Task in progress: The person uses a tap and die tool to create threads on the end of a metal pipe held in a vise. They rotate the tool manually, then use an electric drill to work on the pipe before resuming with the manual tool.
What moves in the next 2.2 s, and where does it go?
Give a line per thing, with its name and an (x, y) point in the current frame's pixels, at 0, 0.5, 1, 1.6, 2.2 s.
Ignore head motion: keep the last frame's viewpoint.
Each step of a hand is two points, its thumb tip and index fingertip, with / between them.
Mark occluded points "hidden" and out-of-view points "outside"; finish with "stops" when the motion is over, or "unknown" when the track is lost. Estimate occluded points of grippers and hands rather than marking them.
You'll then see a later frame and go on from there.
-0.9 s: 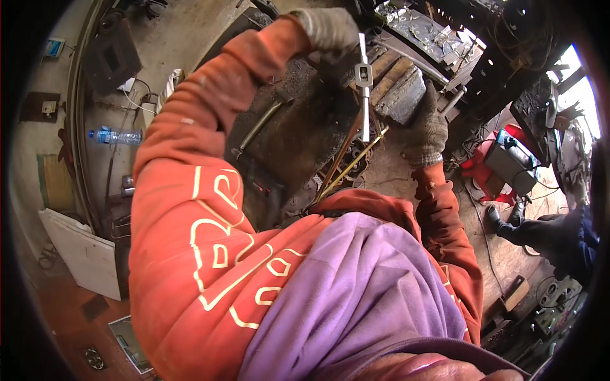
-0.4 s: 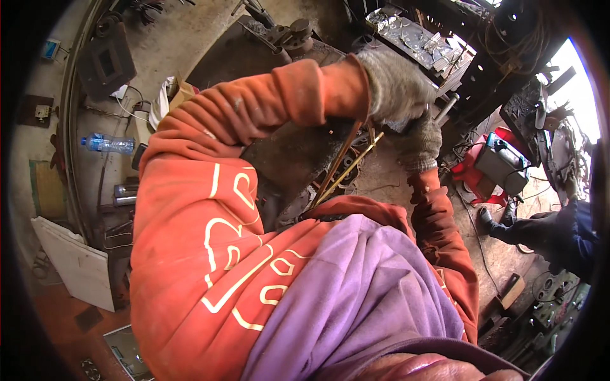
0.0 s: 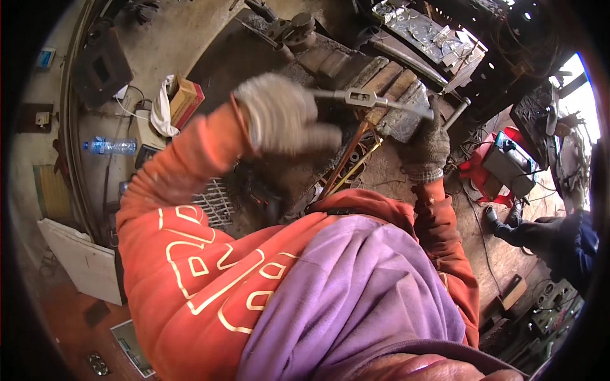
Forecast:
silver tap wrench: (360, 97) (358, 95) (354, 94) (365, 110) hidden
left hand: (332, 155)/(298, 127) (328, 66)/(335, 57) (323, 104)/(336, 96) (417, 209)/(420, 164) (423, 149)/(416, 120)
right hand: (387, 133)/(429, 96) (386, 130)/(433, 95) (381, 130)/(430, 91) (381, 131)/(422, 88) (395, 123)/(419, 87)

